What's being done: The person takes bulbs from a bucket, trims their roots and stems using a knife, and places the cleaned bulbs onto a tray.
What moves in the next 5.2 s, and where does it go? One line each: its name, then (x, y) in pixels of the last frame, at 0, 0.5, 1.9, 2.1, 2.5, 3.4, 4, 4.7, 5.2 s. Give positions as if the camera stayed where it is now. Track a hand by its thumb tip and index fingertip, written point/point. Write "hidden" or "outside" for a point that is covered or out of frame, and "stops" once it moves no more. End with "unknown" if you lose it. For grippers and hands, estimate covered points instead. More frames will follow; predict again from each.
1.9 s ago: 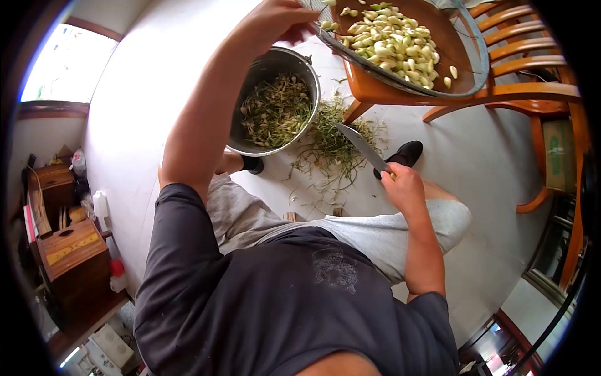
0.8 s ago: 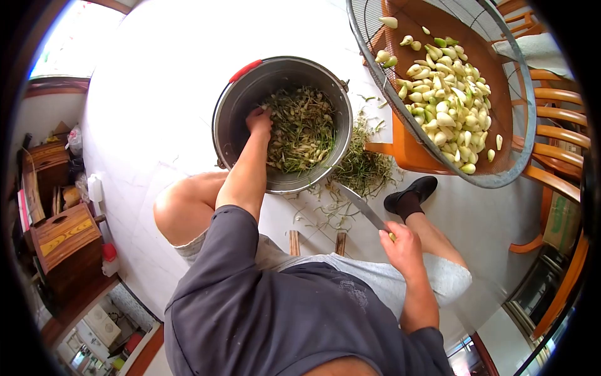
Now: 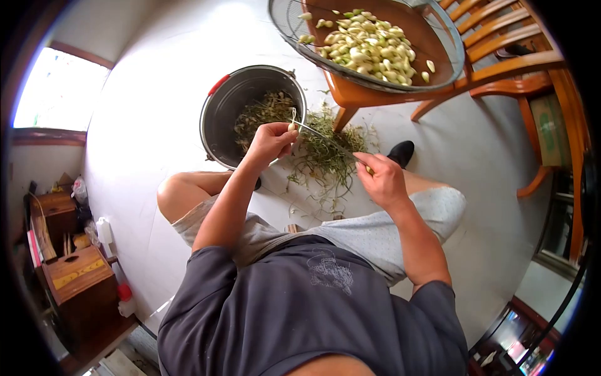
kitchen knife with yellow handle: (336, 147) (336, 145) (356, 135) (355, 133) (344, 146) (351, 162) (342, 158) (327, 156) (336, 154)
small white garlic bulb: (292, 127) (317, 143) (316, 134) (307, 132) (314, 139) hidden hidden hidden hidden
left hand: (296, 132)/(297, 136) (315, 136)/(321, 140) (317, 136)/(321, 129) (308, 133)/(309, 129) (319, 139)/(315, 137) (350, 39)/(337, 23) (243, 127)/(244, 131) (255, 121)/(251, 122) (260, 106)/(258, 103)
right hand: (361, 166)/(357, 156) (364, 168)/(361, 153) (375, 160)/(373, 153) (374, 161)/(374, 151) (365, 168)/(362, 159) (370, 178)/(373, 177) (359, 172)/(364, 173) (348, 168)/(348, 163) (358, 170)/(360, 166)

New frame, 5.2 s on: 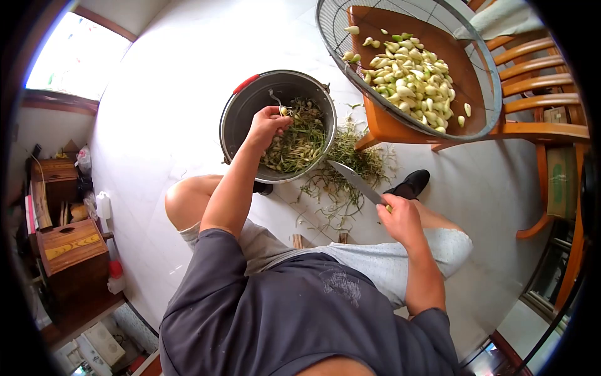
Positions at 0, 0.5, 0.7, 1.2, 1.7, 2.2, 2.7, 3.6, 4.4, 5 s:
kitchen knife with yellow handle: (362, 186) (370, 189) (371, 189) (364, 178) (368, 179) (392, 168) (385, 168) (355, 184) (357, 191) (387, 180)
small garlic bulb with curly root: (284, 111) (286, 129) (288, 128) (311, 143) (283, 129) hidden hidden hidden hidden hidden
small white garlic bulb: hidden hidden hidden hidden hidden hidden hidden (334, 160) (346, 173) (351, 175)
left hand: (289, 118)/(287, 114) (289, 140)/(285, 134) (289, 136)/(288, 129) (308, 137)/(310, 139) (281, 123)/(286, 123) (339, 239)/(352, 230) (303, 141)/(301, 139) (338, 164)/(335, 160) (342, 179)/(344, 172) (353, 179)/(352, 170)
right hand: (380, 207)/(383, 202) (388, 212)/(389, 205) (389, 212)/(388, 205) (385, 204)/(384, 194) (385, 204)/(385, 194) (402, 197)/(404, 188) (397, 194)/(398, 186) (383, 208)/(382, 195) (382, 208)/(385, 198) (402, 205)/(401, 195)

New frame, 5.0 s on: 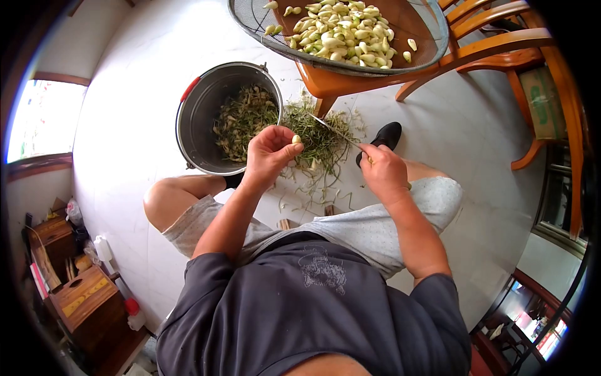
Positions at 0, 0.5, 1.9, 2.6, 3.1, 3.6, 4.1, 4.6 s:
kitchen knife with yellow handle: (342, 135) (336, 124) (332, 151) (326, 148) (318, 152) (311, 138) (310, 149) (349, 134)
small white garlic bulb: (297, 140) (277, 131) hidden hidden hidden hidden hidden hidden
slender white garlic bulb: hidden hidden hidden hidden hidden (234, 109) (295, 130) (294, 133)
left hand: (299, 143)/(296, 135) (279, 131)/(277, 126) (302, 19)/(310, 38) (227, 122)/(227, 126) (230, 120)/(229, 120) (228, 109)/(234, 110) (296, 138)/(306, 137) (297, 135)/(306, 133)
right hand: (366, 157)/(361, 147) (358, 150)/(356, 140) (357, 169)/(356, 163) (349, 164)/(349, 159) (342, 165)/(342, 159) (339, 159)/(336, 148) (346, 167)/(340, 151) (371, 157)/(369, 152)

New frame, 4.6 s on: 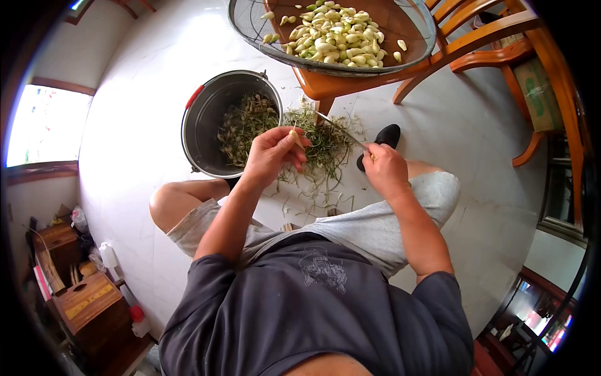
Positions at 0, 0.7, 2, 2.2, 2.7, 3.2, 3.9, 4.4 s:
kitchen knife with yellow handle: (345, 133) (320, 132) (334, 145) (343, 140) (339, 141) (321, 146) (318, 149) (319, 151)
slender white garlic bulb: (294, 135) (293, 131) (293, 135) (287, 122) (338, 87) (394, 57) stops
left hand: (294, 133)/(303, 132) (290, 128)/(296, 125) (292, 133)/(285, 134) (281, 121)/(280, 121) (253, 55)/(248, 66) (232, 132)/(231, 130) (238, 135)/(235, 135) (230, 135)/(232, 131)
right hand: (367, 153)/(364, 149) (350, 151)/(346, 141) (354, 162)/(352, 158) (367, 160)/(368, 162) (360, 160)/(364, 160) (342, 158)/(348, 159) (342, 161)/(344, 156) (342, 164)/(343, 159)

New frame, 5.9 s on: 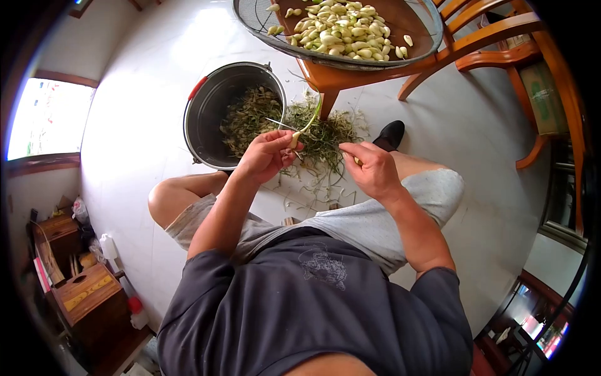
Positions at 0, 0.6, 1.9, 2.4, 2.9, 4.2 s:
kitchen knife with yellow handle: (317, 138) (343, 141) (320, 134) (317, 138) (341, 132) (316, 142)
garlic bulb with green stem: (296, 138) (291, 134) (297, 131) (300, 134) (294, 123) hidden
left hand: (289, 135)/(293, 136) (288, 131)/(294, 131) (300, 130)/(296, 129) (301, 134)/(299, 126) (292, 128)/(287, 122) (242, 111)/(240, 116)
right hand: (348, 157)/(343, 147) (370, 159)/(371, 162) (344, 152)/(341, 144) (344, 155)/(341, 145) (361, 152)/(363, 151) (338, 154)/(340, 151)

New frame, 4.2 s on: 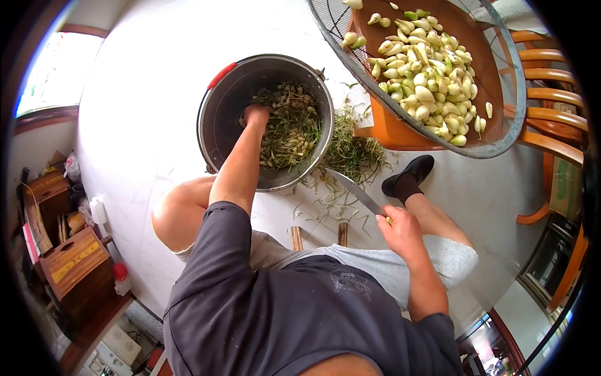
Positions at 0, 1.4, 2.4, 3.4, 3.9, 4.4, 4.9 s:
kitchen knife with yellow handle: (360, 194) (390, 185) (421, 198) (355, 221) (378, 191) (380, 188) (361, 205)
garlic bulb with dry stem: hidden (354, 210) (360, 202) (345, 192) (353, 198) (348, 197) (340, 197)
left hand: (270, 108)/(266, 113) (348, 185)/(351, 190) (355, 201)/(355, 202) (341, 195)/(348, 194) (347, 200)/(344, 196) (342, 192)/(346, 191) (346, 192)/(348, 195)
right hand: (380, 218)/(382, 212) (383, 224)/(385, 211) (412, 233)/(421, 221) (387, 233)/(390, 223) (395, 215)/(396, 205) (394, 219)/(396, 210) (385, 229)/(388, 216)

